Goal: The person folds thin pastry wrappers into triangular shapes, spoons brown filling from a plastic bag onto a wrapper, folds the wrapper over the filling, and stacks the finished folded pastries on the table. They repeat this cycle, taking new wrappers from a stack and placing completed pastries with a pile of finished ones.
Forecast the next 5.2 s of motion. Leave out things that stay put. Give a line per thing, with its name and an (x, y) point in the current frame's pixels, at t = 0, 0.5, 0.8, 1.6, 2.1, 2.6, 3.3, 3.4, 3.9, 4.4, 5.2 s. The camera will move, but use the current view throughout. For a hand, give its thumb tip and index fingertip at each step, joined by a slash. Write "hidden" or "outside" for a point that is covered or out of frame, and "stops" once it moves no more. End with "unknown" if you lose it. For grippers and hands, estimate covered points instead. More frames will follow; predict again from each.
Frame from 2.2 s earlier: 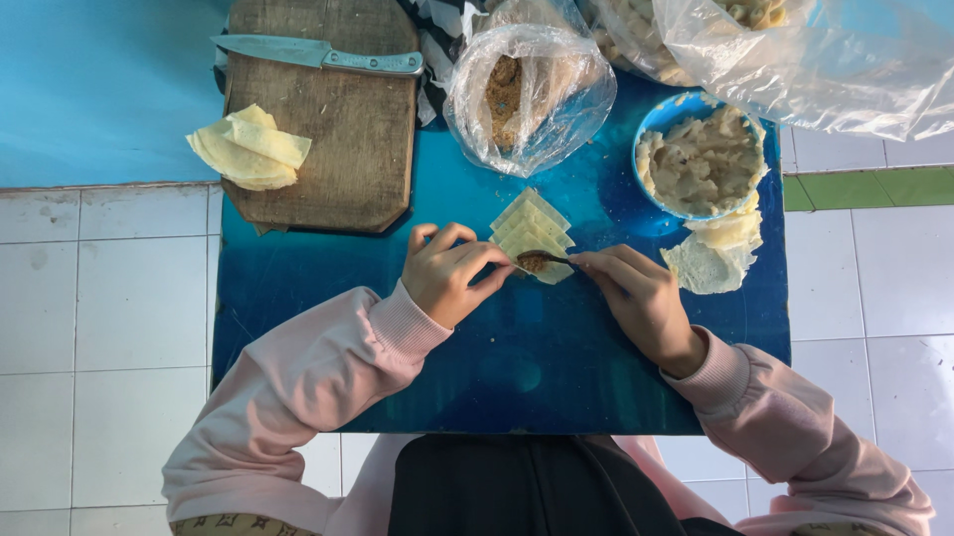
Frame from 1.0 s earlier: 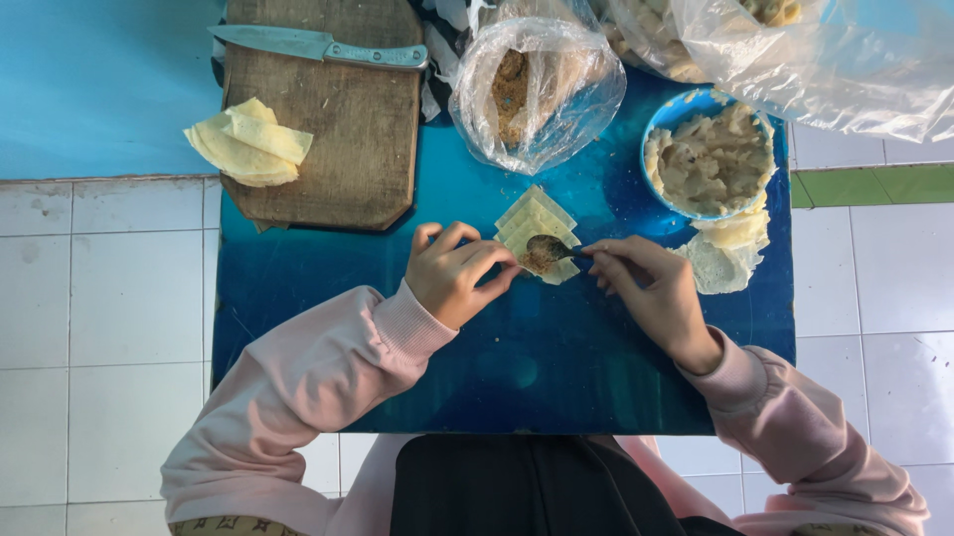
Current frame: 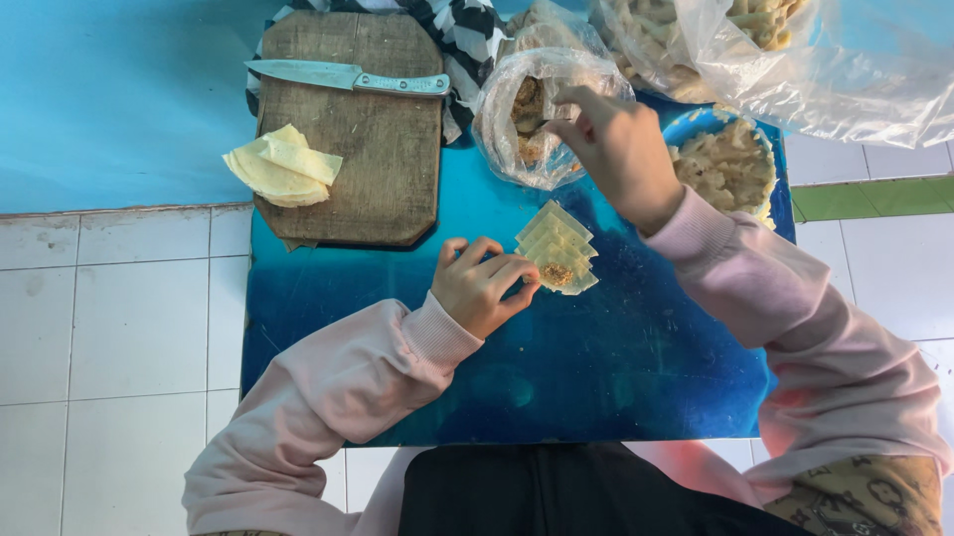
left hand: (533, 281)/(528, 279) (536, 279)/(528, 273) (541, 282)/(545, 259) (540, 294)/(545, 277) (535, 298)/(541, 285) (529, 302)/(541, 285) (541, 291)/(533, 290) (538, 290)/(531, 288) (536, 288)/(535, 278) (535, 290)/(531, 282) (535, 279)/(532, 274)
right hand: (546, 127)/(558, 101) (605, 297)/(598, 267) (593, 289)/(591, 275) (571, 296)/(557, 270) (580, 303)/(565, 282) (594, 312)/(559, 300) (572, 288)/(570, 276) (570, 287)/(569, 274) (576, 288)/(570, 272) (565, 292)/(569, 270) (569, 290)/(573, 274)

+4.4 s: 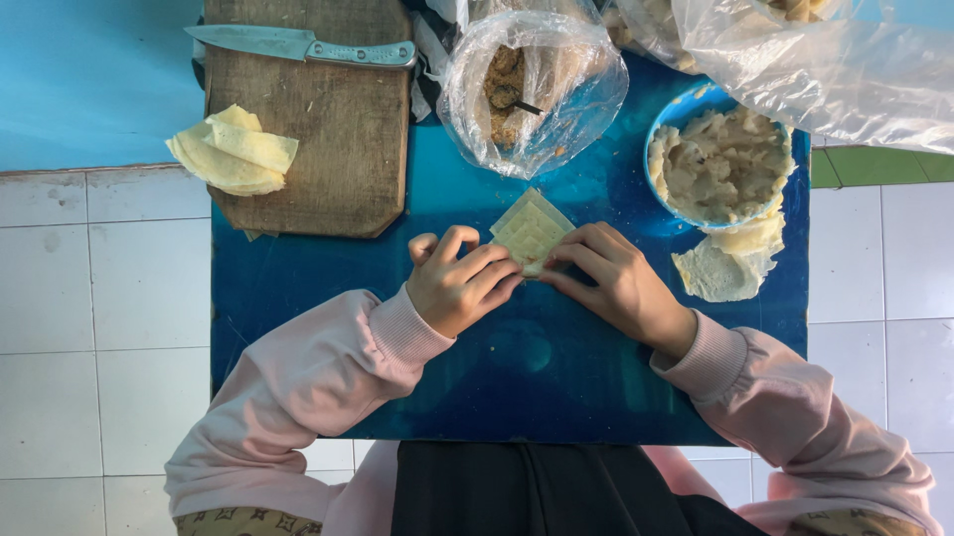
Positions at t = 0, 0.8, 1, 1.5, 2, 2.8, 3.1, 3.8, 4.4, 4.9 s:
left hand: (517, 278)/(512, 270) (517, 267)/(513, 263) (514, 267)/(511, 262) (517, 262)/(507, 258) (520, 258)/(507, 251) (515, 267)/(521, 258) (515, 271)/(521, 261) (520, 264)/(515, 259) (521, 251)/(513, 240) (520, 257)/(511, 243)
right hand: (548, 282)/(553, 260) (552, 281)/(556, 265) (542, 277)/(552, 259) (544, 276)/(552, 257) (549, 276)/(553, 254) (544, 270)/(554, 253) (558, 285)/(555, 253) (553, 259)/(555, 248) (545, 269)/(541, 247) (538, 244)/(544, 233)

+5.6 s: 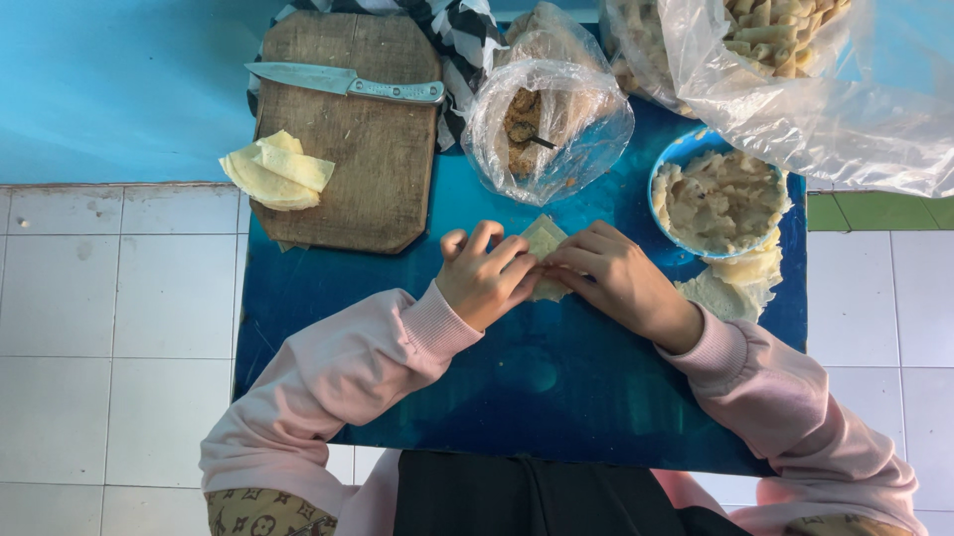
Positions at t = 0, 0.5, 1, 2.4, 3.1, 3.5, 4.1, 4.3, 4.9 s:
thin pale yellow pastry wrapper: (543, 250) (542, 249) (541, 239) (791, 45) hidden hidden hidden hidden hidden
left hand: (532, 275)/(529, 265) (533, 267)/(532, 260) (517, 254)/(528, 233) (508, 290)/(518, 275) (504, 281)/(521, 276) (515, 287)/(524, 283) (512, 285)/(523, 282) stops
right hand: (555, 280)/(549, 262) (560, 274)/(551, 257) (566, 265)/(552, 240) (811, 64)/(817, 50) (631, 209)/(649, 177) (651, 254)/(679, 226) (666, 263)/(690, 235) (644, 280)/(638, 254) (584, 291)/(545, 254)

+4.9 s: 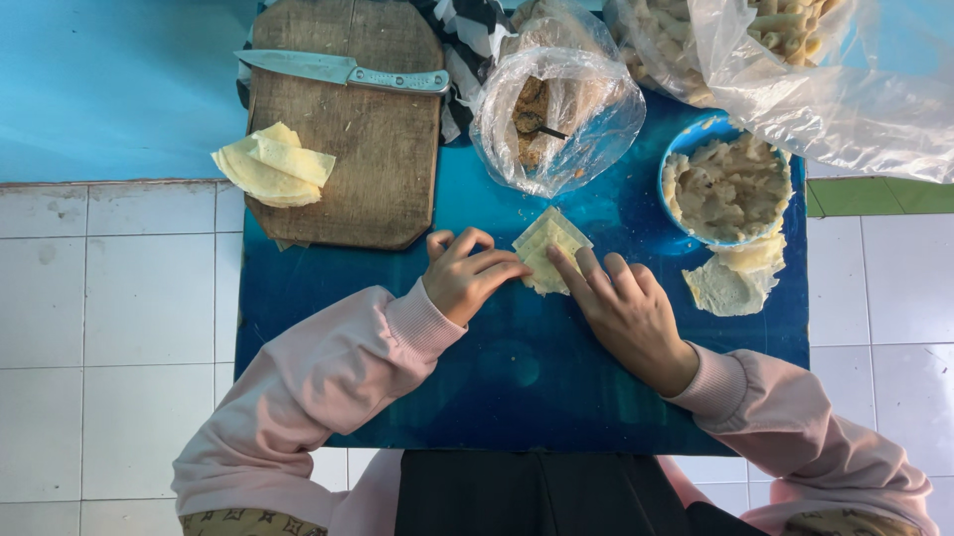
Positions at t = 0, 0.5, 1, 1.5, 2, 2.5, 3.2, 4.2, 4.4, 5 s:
small dark spoon: (544, 130) (544, 130) (544, 130) (544, 130) (556, 121) (553, 112) (575, 143) (568, 269) (564, 272) (580, 256)
left hand: (511, 276)/(526, 268) (511, 274)/(524, 269) (513, 273)/(525, 267) (523, 274)/(531, 267) (517, 277)/(535, 270) (524, 278)/(534, 270) stops
right hand: (588, 282)/(551, 245) (595, 274)/(551, 246) (609, 253)/(558, 221) (578, 191)/(590, 134) (579, 153)/(563, 113) (558, 129)/(553, 110) (599, 146)/(592, 135) (608, 293)/(595, 276) (609, 304)/(591, 280) (616, 280)/(602, 263)

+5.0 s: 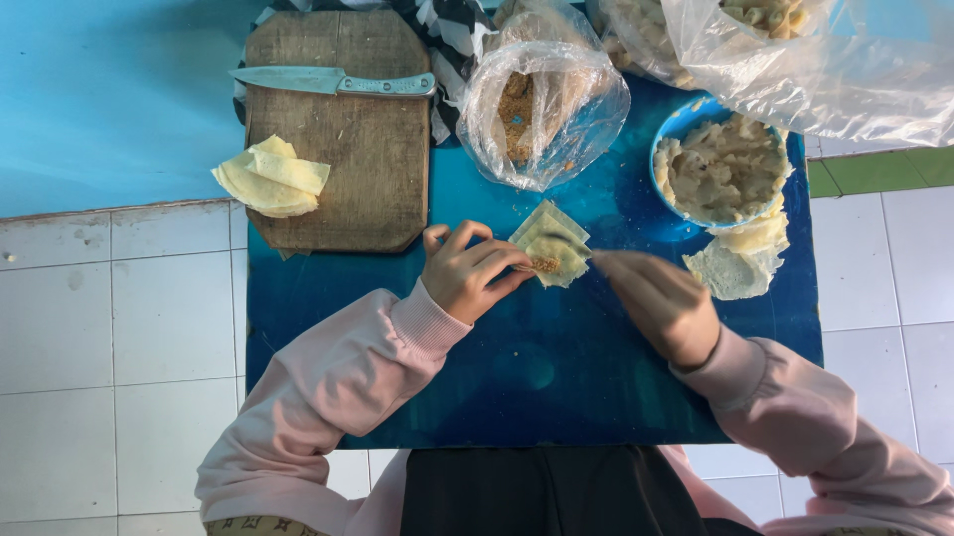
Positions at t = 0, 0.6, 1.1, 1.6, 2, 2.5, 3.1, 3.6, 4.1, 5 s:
small dark spoon: (578, 249) (539, 161) (547, 167) (584, 229) (580, 257) (543, 147) (528, 150) stops
left hand: (531, 274)/(521, 264) (529, 276)/(519, 264) (519, 273)/(522, 265) (516, 273)/(519, 265) (518, 273)/(518, 265) (535, 266)/(531, 255) (535, 274)/(549, 260) (522, 278)/(542, 267) stops
right hand: (616, 271)/(600, 254) (550, 180)/(544, 158) (568, 169)/(558, 160) (615, 234)/(606, 221) (614, 281)/(600, 260) (575, 184)/(563, 143) (596, 268)/(585, 245) (601, 286)/(583, 264) (566, 284)/(560, 261) (577, 293)/(557, 270)

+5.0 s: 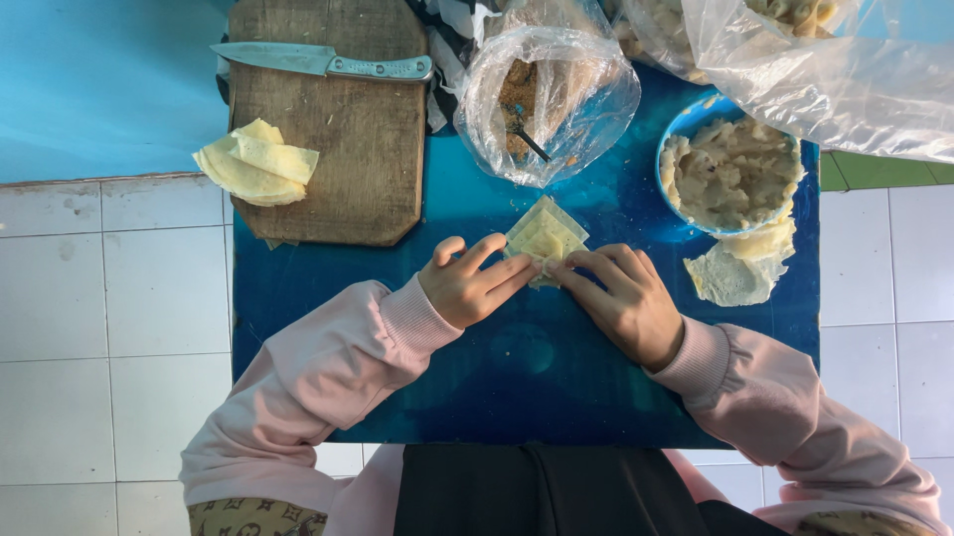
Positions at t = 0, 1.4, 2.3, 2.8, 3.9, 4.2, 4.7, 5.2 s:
thin pale yellow pastry wrapper: (546, 253) (543, 242) (542, 242) (541, 243) (539, 243) (538, 237) stops
left hand: (519, 277)/(536, 264) (526, 265)/(522, 258) (530, 263)/(515, 256) (527, 263)/(520, 256) (524, 258)/(518, 252) (519, 256)/(518, 252) (527, 257)/(519, 242) (530, 249)/(521, 241)
right hand: (573, 291)/(554, 266) (573, 272)/(556, 258) (557, 262)/(569, 249) (559, 266)/(560, 251) (555, 267)/(551, 250) (549, 251)/(552, 240) (549, 247)/(546, 235) (554, 246)/(550, 236)

